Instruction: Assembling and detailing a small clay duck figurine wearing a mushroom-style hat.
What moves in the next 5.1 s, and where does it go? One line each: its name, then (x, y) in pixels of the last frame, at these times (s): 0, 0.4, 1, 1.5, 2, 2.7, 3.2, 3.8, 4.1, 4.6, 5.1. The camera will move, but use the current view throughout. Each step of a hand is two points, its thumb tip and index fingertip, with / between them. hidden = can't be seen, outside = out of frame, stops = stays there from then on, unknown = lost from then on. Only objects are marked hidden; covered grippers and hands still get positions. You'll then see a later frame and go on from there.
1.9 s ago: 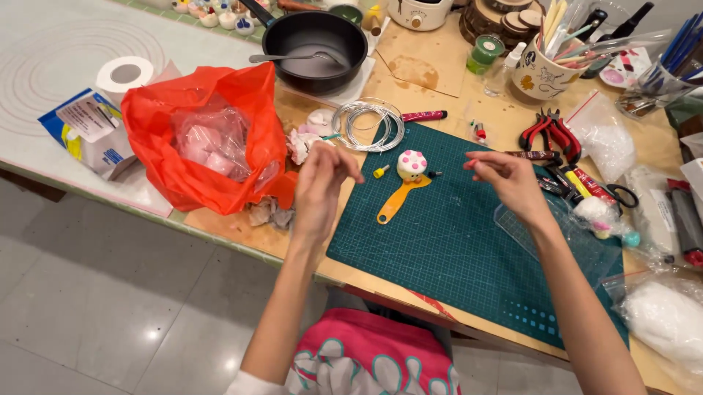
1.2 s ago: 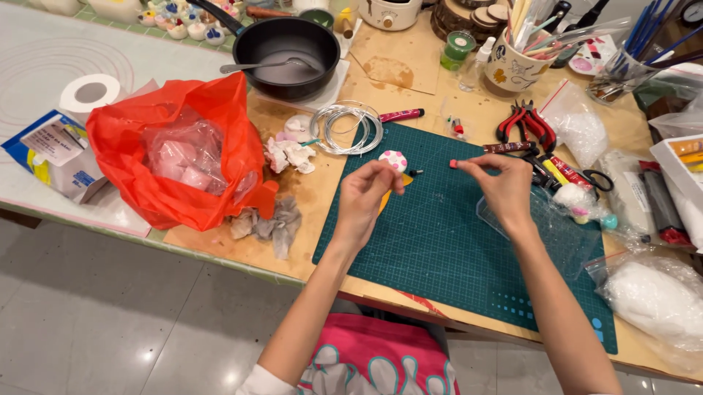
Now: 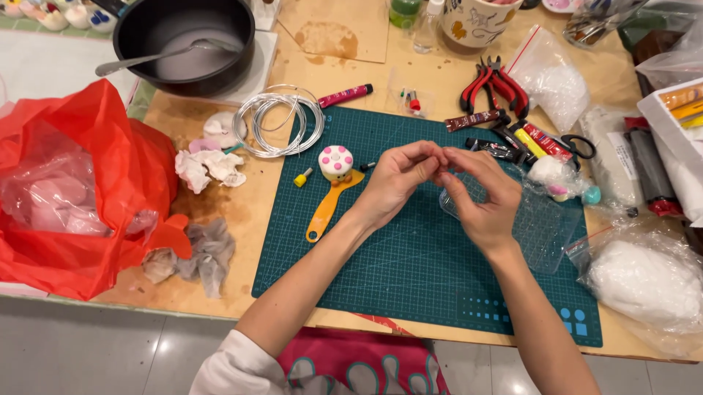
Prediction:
tiny pinch of coral-pink clay: (442, 155) (443, 159) (444, 161) (445, 163) (445, 166) (444, 166) (445, 167) (445, 168) (445, 169) (449, 169) (338, 192)
left hand: (437, 161)/(445, 160) (439, 164)/(442, 165) (437, 168)/(443, 167) (437, 169)/(448, 168) (436, 171)/(444, 176) (436, 171)/(445, 174) (437, 173)/(446, 175) (438, 175)/(446, 176) (440, 176)/(447, 177) (441, 175)/(447, 175) (338, 202)/(344, 189)

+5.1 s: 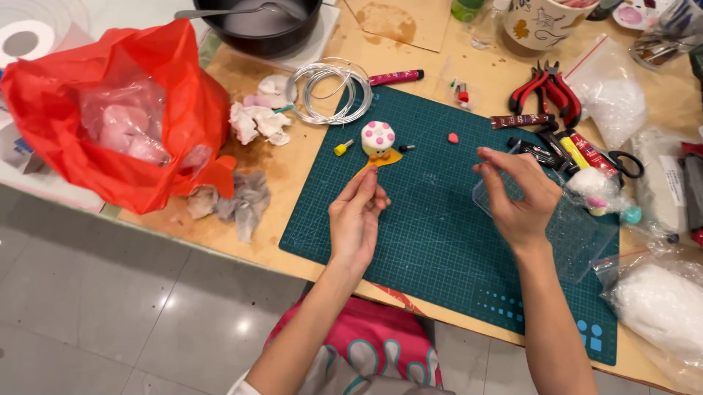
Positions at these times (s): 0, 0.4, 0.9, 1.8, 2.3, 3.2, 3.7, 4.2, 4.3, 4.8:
tiny pinch of coral-pink clay: (372, 169) (372, 173) (404, 184) (438, 189) (434, 195) (480, 156) (514, 152) (514, 146) (518, 146) (537, 145)
left hand: (371, 178)/(378, 168) (370, 179)/(375, 170) (390, 195)/(407, 185) (429, 205)/(436, 189) (430, 205)/(432, 200) (469, 156)/(474, 146) (514, 156)/(510, 145) (453, 144)/(456, 139) (448, 152)/(455, 141) (472, 135)/(471, 132)
right hand: (484, 162)/(486, 152) (442, 181)/(440, 168) (431, 197)/(436, 179) (444, 195)/(448, 189) (439, 200)/(444, 195) (493, 162)/(480, 161) (514, 156)/(496, 154) (516, 152)/(507, 148) (521, 153)/(510, 150) (539, 148)/(515, 157)

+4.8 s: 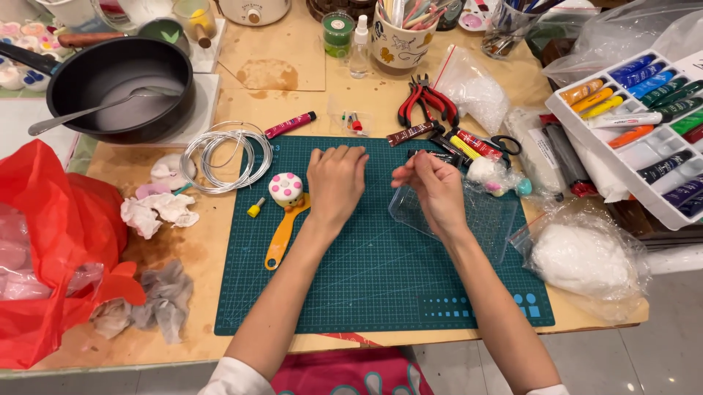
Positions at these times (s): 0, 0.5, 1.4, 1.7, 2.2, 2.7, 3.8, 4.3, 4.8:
tiny pinch of coral-pink clay: (420, 153) (415, 155) (413, 156) (412, 156) (424, 147) (431, 142) stops
left hand: (364, 158)/(363, 155) (382, 156)/(379, 155) (372, 118)/(372, 115) (402, 25)/(407, 18) outside outside (416, 11)/(419, 8) (416, 8)/(420, 3) (430, 18)/(439, 2)
right hand: (422, 154)/(406, 167) (418, 159)/(405, 166) (418, 158)/(407, 163) (422, 158)/(410, 162) (429, 154)/(420, 153) (439, 146)/(426, 147) (432, 150)/(424, 149) stops

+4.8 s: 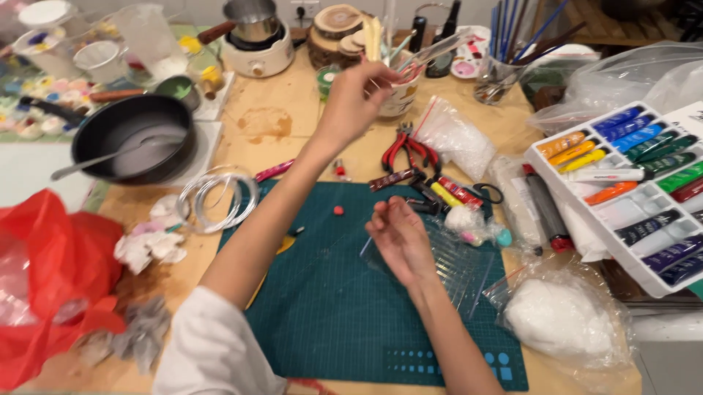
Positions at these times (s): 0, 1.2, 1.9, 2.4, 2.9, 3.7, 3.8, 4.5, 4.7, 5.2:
tiny pinch of coral-pink clay: (394, 200) (362, 229) (365, 224) (348, 223) (347, 226) hidden hidden hidden hidden hidden
left hand: (390, 90)/(398, 76) (313, 255)/(302, 214) (328, 235)/(330, 224) (331, 238)/(332, 228) (329, 236)/(324, 228) (299, 186)/(300, 176) (309, 160)/(311, 142) (365, 46)/(350, 32) (352, 43)/(351, 19) (401, 82)/(403, 75)
right hand: (396, 206)/(389, 204) (366, 236)/(362, 236) (372, 230)/(364, 228) (367, 227)/(356, 223) (362, 229)/(354, 227) (379, 225)/(372, 221) stops

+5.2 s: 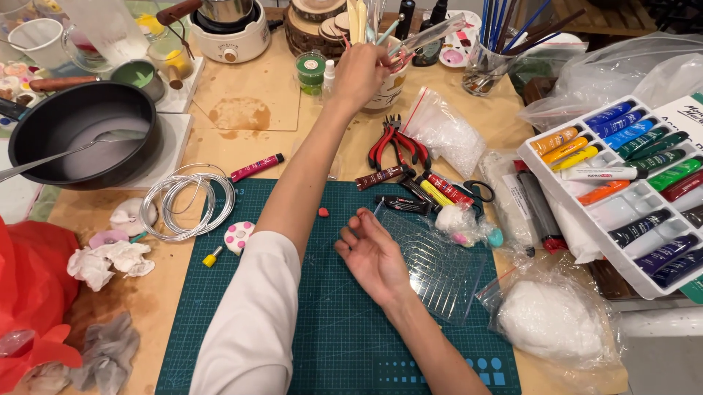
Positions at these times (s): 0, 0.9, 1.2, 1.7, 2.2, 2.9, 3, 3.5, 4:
thin pink sculpting tool with metal tip: hidden (371, 37) (363, 31) (358, 37) (326, 189) (299, 250) (296, 257) stops
left hand: (385, 72)/(387, 64) outside/(360, 1) outside/(335, 1) outside/(338, 1) (355, 123)/(355, 121) (332, 238)/(327, 224) (326, 242)/(324, 231) (323, 245)/(327, 234) (322, 246)/(324, 234)
right hand: (369, 218)/(360, 214) (373, 215)/(364, 211) (372, 215)/(363, 212) (375, 214)/(366, 213) (388, 209)/(380, 204) (353, 234)/(342, 228) (352, 238)/(341, 231) (357, 238)/(346, 235) (358, 234)/(345, 237)

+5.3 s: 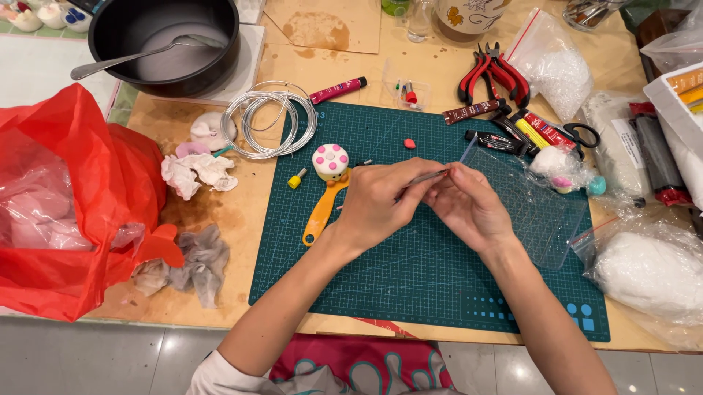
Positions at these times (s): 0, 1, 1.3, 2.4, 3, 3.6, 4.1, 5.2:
thin pink sculpting tool with metal tip: (402, 188) (408, 188) (408, 188) (385, 185) (388, 186) (388, 184) (322, 146) (347, 162)
left hand: (435, 177)/(441, 165) (425, 182)/(439, 170) (426, 180)/(441, 166) (434, 176)/(436, 168) (433, 180)/(439, 165) (429, 170)/(432, 160) (359, 111)/(363, 105) (386, 135)/(391, 134)

